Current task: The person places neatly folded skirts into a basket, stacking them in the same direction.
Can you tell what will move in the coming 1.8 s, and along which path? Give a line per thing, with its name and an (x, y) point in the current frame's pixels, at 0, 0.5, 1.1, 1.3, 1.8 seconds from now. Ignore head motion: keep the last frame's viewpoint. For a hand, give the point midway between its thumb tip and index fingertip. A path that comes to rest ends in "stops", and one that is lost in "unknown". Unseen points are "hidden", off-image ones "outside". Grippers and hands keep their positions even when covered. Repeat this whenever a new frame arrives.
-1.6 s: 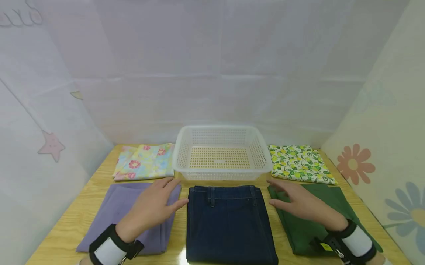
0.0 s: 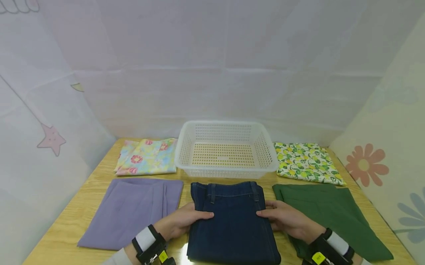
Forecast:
folded dark blue denim skirt: (231, 220) (229, 220) (229, 219) (230, 214) (231, 169)
left hand: (220, 213) (216, 213) (208, 212) (201, 207) (205, 166)
right hand: (261, 209) (259, 211) (263, 209) (267, 203) (270, 156)

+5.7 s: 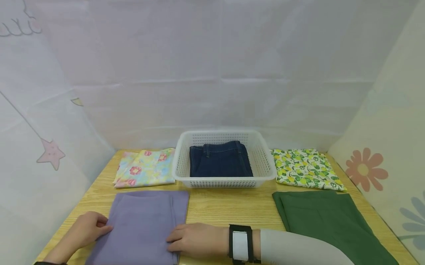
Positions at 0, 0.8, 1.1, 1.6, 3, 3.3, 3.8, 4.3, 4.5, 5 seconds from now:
folded lavender skirt: (141, 227) (196, 231) (214, 232) (223, 232) (224, 229) (224, 229) (224, 229) (226, 230) (228, 227) (234, 215)
left hand: (114, 227) (164, 232) (180, 234) (191, 236) (194, 224) (209, 222) (205, 222) (203, 225) (203, 221) (204, 204)
right hand: (175, 254) (234, 264) (254, 260) (264, 258) (262, 222) (248, 217) (249, 218) (254, 220) (257, 218) (263, 197)

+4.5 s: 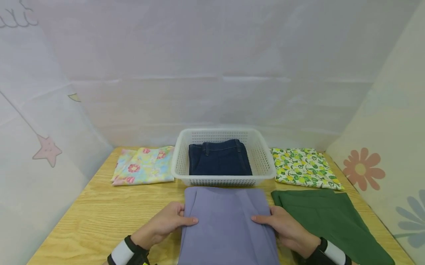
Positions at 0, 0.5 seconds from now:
folded lavender skirt: (228, 225) (234, 214)
left hand: (203, 219) (205, 203)
right hand: (257, 216) (264, 196)

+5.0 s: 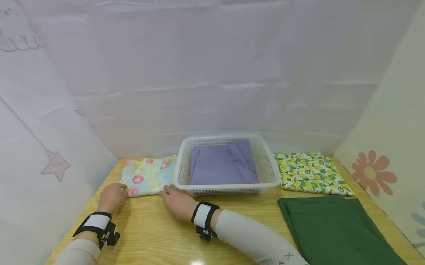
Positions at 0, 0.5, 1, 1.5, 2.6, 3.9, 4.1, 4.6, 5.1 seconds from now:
folded pastel floral skirt: (147, 177) (147, 177) (145, 189) (143, 213) (172, 238) (231, 235) stops
left hand: (130, 191) (132, 194) (126, 210) (116, 243) outside (197, 258) (179, 237) (169, 228) (204, 231)
right hand: (167, 199) (170, 199) (170, 211) (170, 240) outside (278, 263) (293, 237) (295, 231) (272, 224)

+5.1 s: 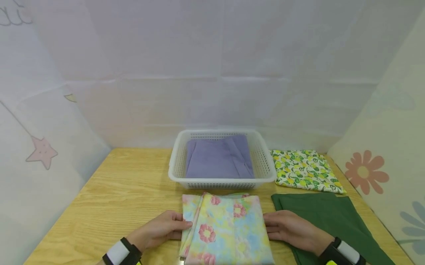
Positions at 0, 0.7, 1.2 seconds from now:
left hand: (198, 225) (207, 222) (203, 224)
right hand: (265, 219) (252, 220) (256, 220)

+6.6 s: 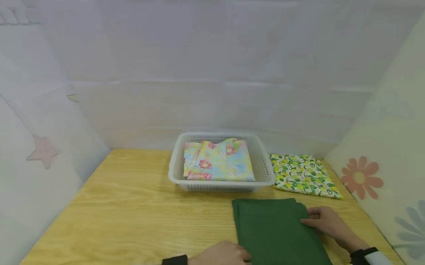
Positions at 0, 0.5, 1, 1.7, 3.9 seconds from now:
folded dark green skirt: hidden (240, 235) (227, 235) (228, 235) (244, 224)

